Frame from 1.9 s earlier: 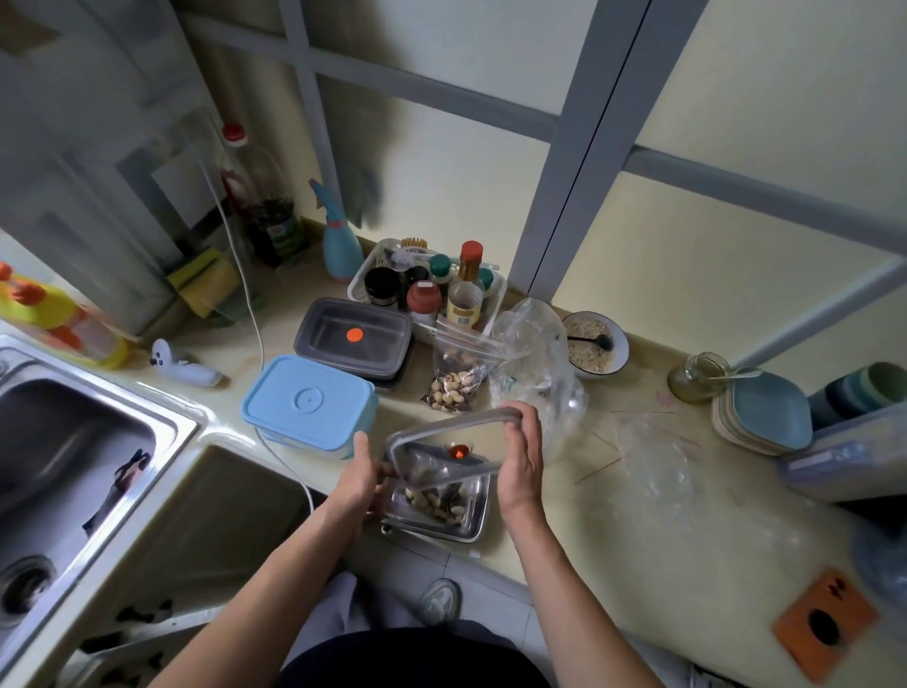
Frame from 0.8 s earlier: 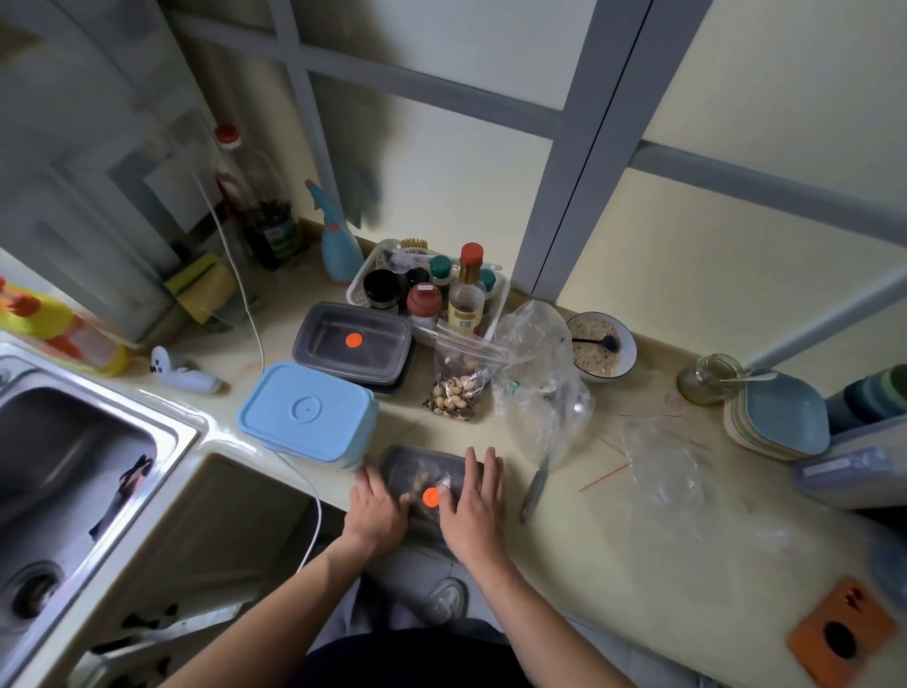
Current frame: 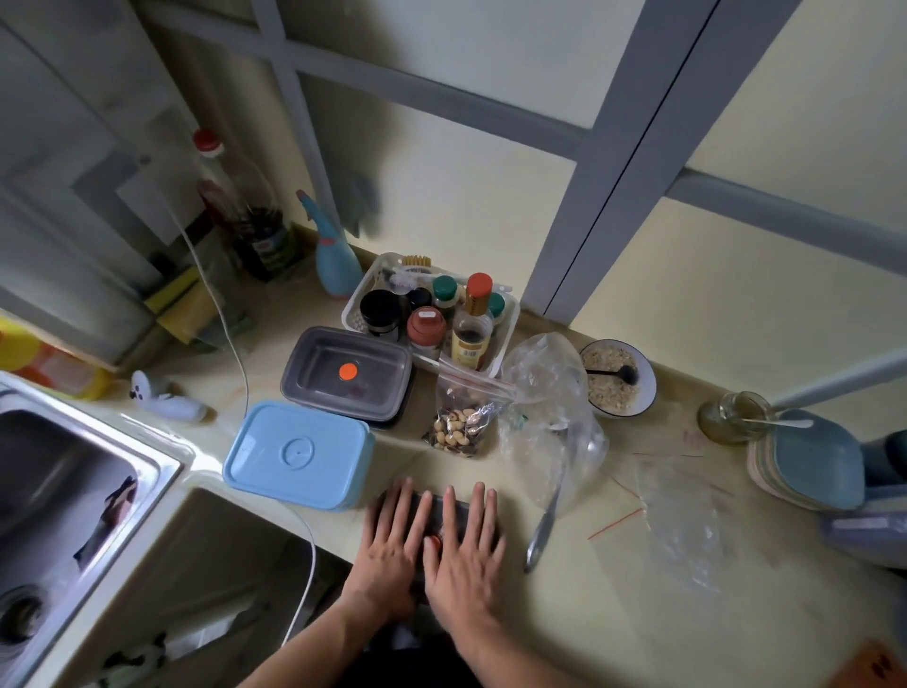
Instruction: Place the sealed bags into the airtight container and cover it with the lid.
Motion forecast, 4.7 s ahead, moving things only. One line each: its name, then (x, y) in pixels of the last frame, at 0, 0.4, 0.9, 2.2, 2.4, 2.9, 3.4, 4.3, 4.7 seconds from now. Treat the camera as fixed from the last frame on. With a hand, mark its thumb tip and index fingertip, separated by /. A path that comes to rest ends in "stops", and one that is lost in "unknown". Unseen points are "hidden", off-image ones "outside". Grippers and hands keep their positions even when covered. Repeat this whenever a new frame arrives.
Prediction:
clear lid with orange valve: (432, 531) (434, 526) (436, 537) (426, 510) (426, 510) (426, 510) hidden hidden hidden
steel food container: (347, 379) (347, 379) (347, 379) (350, 378) (349, 376) (421, 423) (455, 515) (439, 514) (438, 513)
clear lid with orange valve: (347, 372) (347, 372) (347, 372) (346, 372) (346, 369) (421, 418) (455, 509) (439, 508) (439, 508)
left hand: (419, 591)/(420, 505) (426, 533)/(419, 489) (403, 597)/(416, 500) (290, 389)/(272, 369) (287, 379)/(283, 384) (361, 407)/(342, 406) (422, 516)/(410, 479) (428, 564)/(460, 445) (426, 566)/(461, 445)
right hand: (429, 545)/(452, 495) (429, 547)/(451, 497) (426, 547)/(446, 501) (399, 402)/(392, 405) (395, 402)/(397, 397) (484, 440)/(477, 440) (523, 523)/(510, 557) (478, 497)/(523, 484) (474, 502)/(511, 491)

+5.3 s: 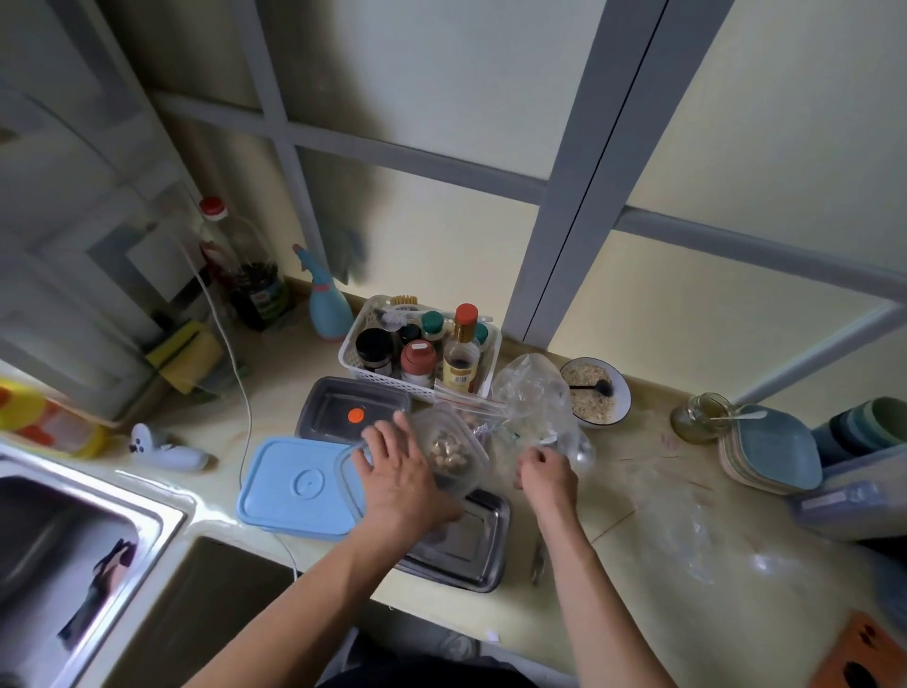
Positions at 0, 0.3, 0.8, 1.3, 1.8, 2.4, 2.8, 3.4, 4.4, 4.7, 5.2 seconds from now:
clear lid with orange valve: (414, 467) (324, 468) (314, 465) (317, 467) (317, 467) (321, 465) (325, 454) (466, 517) (445, 530) stops
sealed bag of nuts: (452, 447) (452, 447) (452, 442) (471, 457) (458, 509) (441, 539) (445, 540) (454, 547) stops
left hand: (459, 503)/(393, 411) (396, 470)/(291, 429) (395, 458)/(310, 404) (439, 447)/(423, 391) (439, 469)/(458, 470) (381, 486)/(312, 434) (375, 486)/(302, 415) (456, 529)/(468, 508) (452, 603)/(461, 475) (436, 599)/(462, 471) (422, 580)/(465, 471)
right hand: (531, 453)/(516, 463) (497, 440)/(492, 435) (471, 428)/(468, 435) (496, 440)/(500, 441) (464, 510)/(461, 485) (458, 511)/(470, 497) (484, 492)/(482, 503) (508, 494)/(497, 496) (491, 509)/(509, 501) (487, 514)/(508, 506) (482, 521)/(500, 503)

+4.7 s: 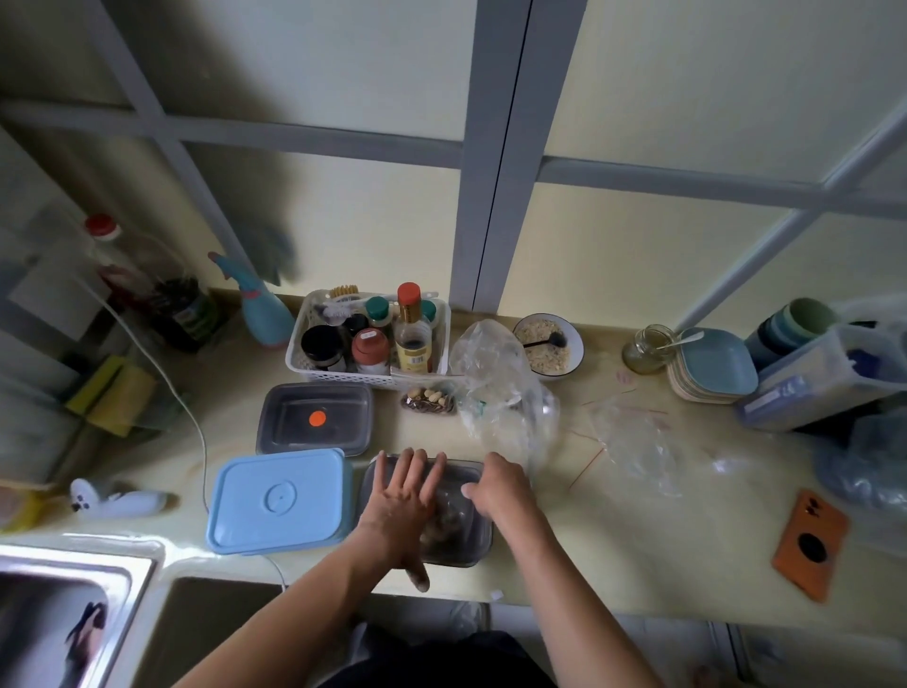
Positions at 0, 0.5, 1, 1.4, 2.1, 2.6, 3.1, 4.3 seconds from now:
clear lid with orange valve: (428, 508) (425, 510) (427, 511) (427, 504) (442, 496) (428, 499) (428, 499) hidden
steel food container: (316, 421) (316, 421) (316, 421) (316, 421) (316, 421) (316, 421) (309, 421) (431, 492)
clear lid with orange valve: (316, 417) (316, 417) (316, 417) (316, 417) (316, 417) (316, 417) (307, 418) (432, 484)
left hand: (434, 576)/(435, 450) (416, 562)/(438, 449) (429, 579)/(435, 459) (435, 566)/(433, 458) (456, 558)/(435, 454) (318, 460)/(314, 430) (293, 474)/(277, 439) (482, 543)/(446, 430)
right hand: (467, 485)/(486, 472) (464, 492)/(479, 471) (464, 498)/(475, 475) (468, 477)/(469, 460) (457, 465)/(472, 456) (382, 419)/(387, 418) (348, 414)/(355, 429) (488, 458)/(501, 459)

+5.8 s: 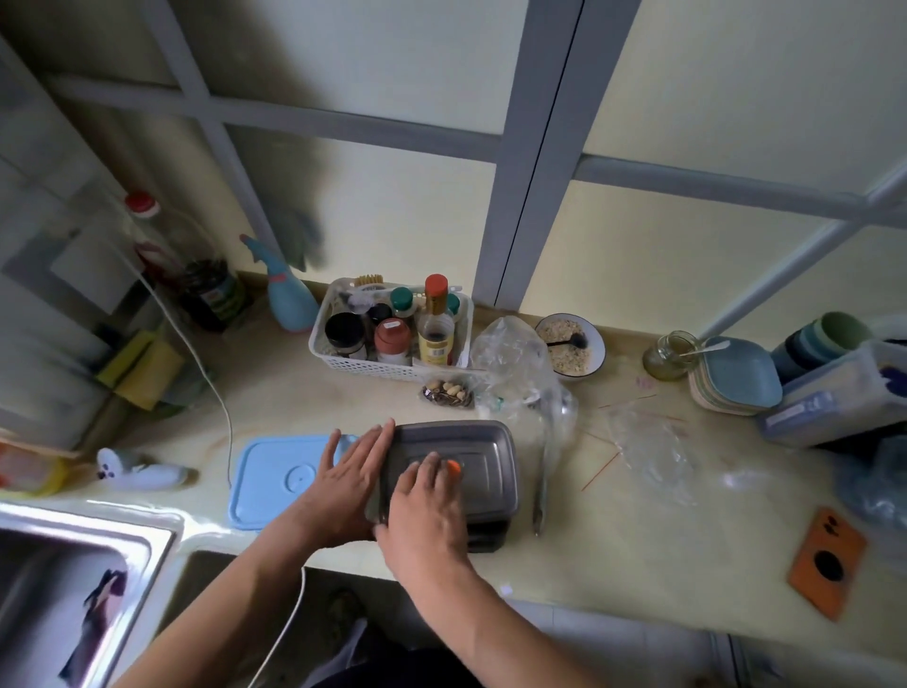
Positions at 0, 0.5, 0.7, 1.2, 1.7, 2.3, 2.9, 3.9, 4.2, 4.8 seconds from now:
clear lid with orange valve: (451, 470) (441, 468) (431, 470) (430, 414) (304, 460) (301, 463) (306, 461) (299, 474) (299, 473) (365, 409)
sealed bag of nuts: (448, 390) (448, 390) (448, 390) (445, 390) (441, 391) (443, 386) (451, 421) (436, 467) (430, 466) (447, 476)
left hand: (402, 524)/(382, 417) (387, 518)/(383, 418) (397, 524)/(378, 414) (401, 472)/(368, 384) (263, 440)/(261, 453) (295, 434)/(274, 412) (434, 396)/(429, 409) (363, 476)/(324, 449) (335, 521)/(317, 444) (322, 392)/(331, 368)
right hand: (388, 513)/(421, 452) (385, 517)/(417, 458) (376, 506)/(405, 474) (514, 394)/(491, 396) (459, 383)/(443, 384) (456, 371)/(460, 362) (467, 361)/(469, 351) (460, 461)/(448, 450) (430, 475)/(431, 462) (458, 386)/(459, 379)

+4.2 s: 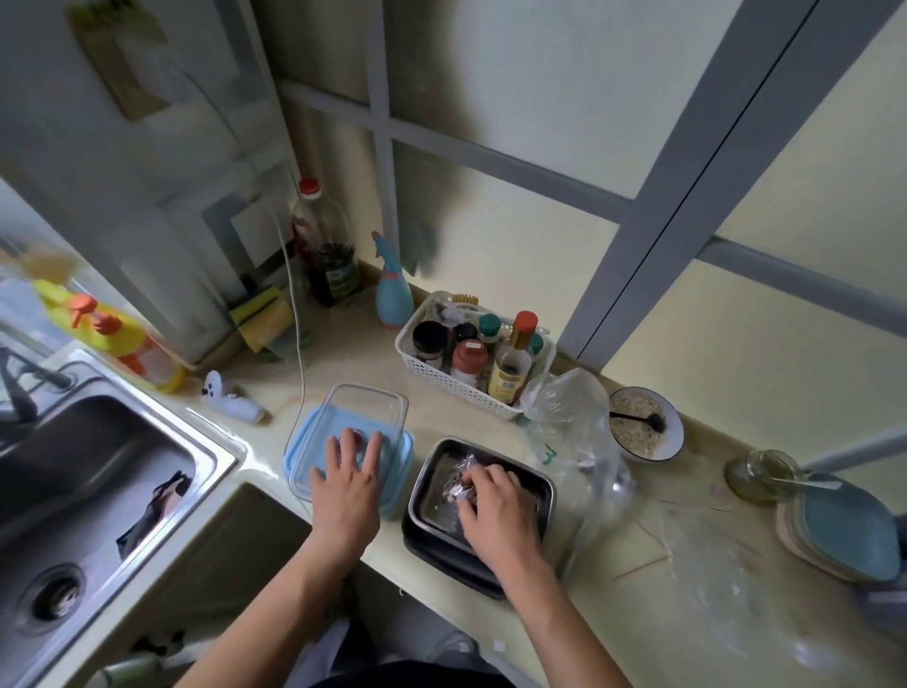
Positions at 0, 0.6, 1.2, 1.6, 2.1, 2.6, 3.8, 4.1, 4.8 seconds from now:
clear lid with orange valve: (351, 447) (427, 406) (487, 495) (489, 499) (486, 505) (487, 510) (482, 504) (481, 516) (477, 512)
sealed bag of nuts: (465, 488) (473, 507) stops
left hand: (365, 503)/(374, 428) (396, 381)/(410, 363) (460, 451)/(442, 443) (478, 471)/(481, 446) (489, 469)/(484, 435) (489, 469)/(475, 463) (465, 438)/(456, 456) (453, 477)/(453, 460) (337, 418)/(315, 442)
right hand: (462, 496)/(467, 485) (517, 420)/(519, 415) (520, 480)/(547, 472) (516, 475)/(530, 461) (504, 470)/(510, 473) (507, 471)/(511, 479) (531, 465)/(536, 486) (535, 483)/(540, 501) (388, 418)/(404, 412)

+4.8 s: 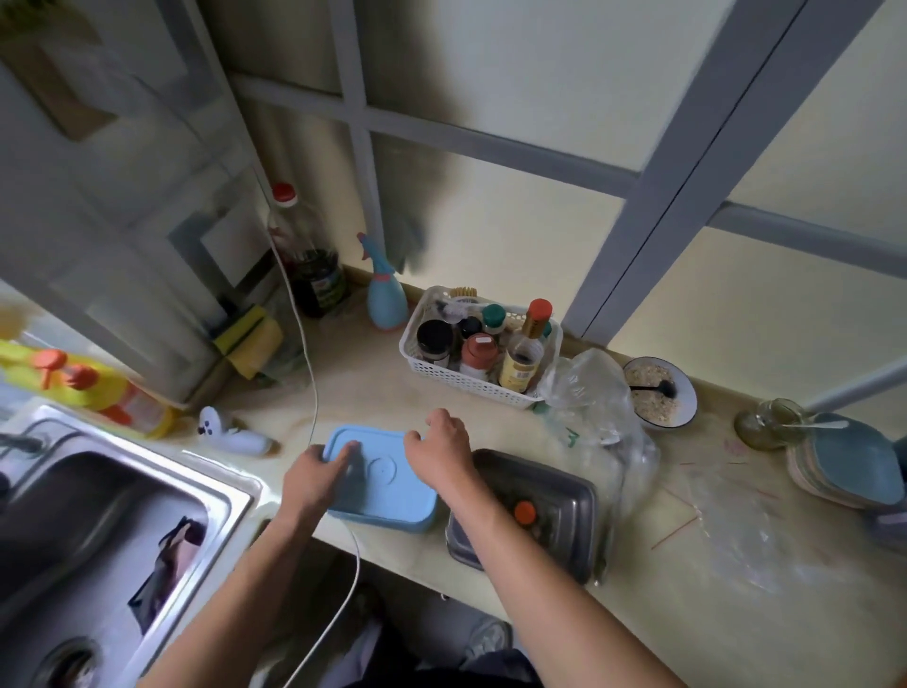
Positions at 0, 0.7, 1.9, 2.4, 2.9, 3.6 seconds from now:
steel food container: hidden hidden (538, 581) (542, 585) (506, 528) (404, 396)
steel food container: hidden hidden (538, 564) (540, 570) (509, 519) (407, 388)
steel food container: (524, 518) (524, 518) (524, 518) (517, 545) (506, 519) (422, 407)
blue lidded plastic box: (380, 474) (377, 477) (549, 482) (520, 469) (530, 452) (442, 341)
left hand: (362, 440)/(340, 467) (346, 442)/(340, 467) (486, 402)/(505, 444) (482, 510)/(484, 509) (471, 432)/(488, 435) (397, 336)/(413, 350)
right hand: (416, 431)/(429, 422) (377, 431)/(437, 453) (632, 435)/(608, 455) (584, 488)/(539, 519) (531, 485)/(540, 494) (489, 363)/(466, 391)

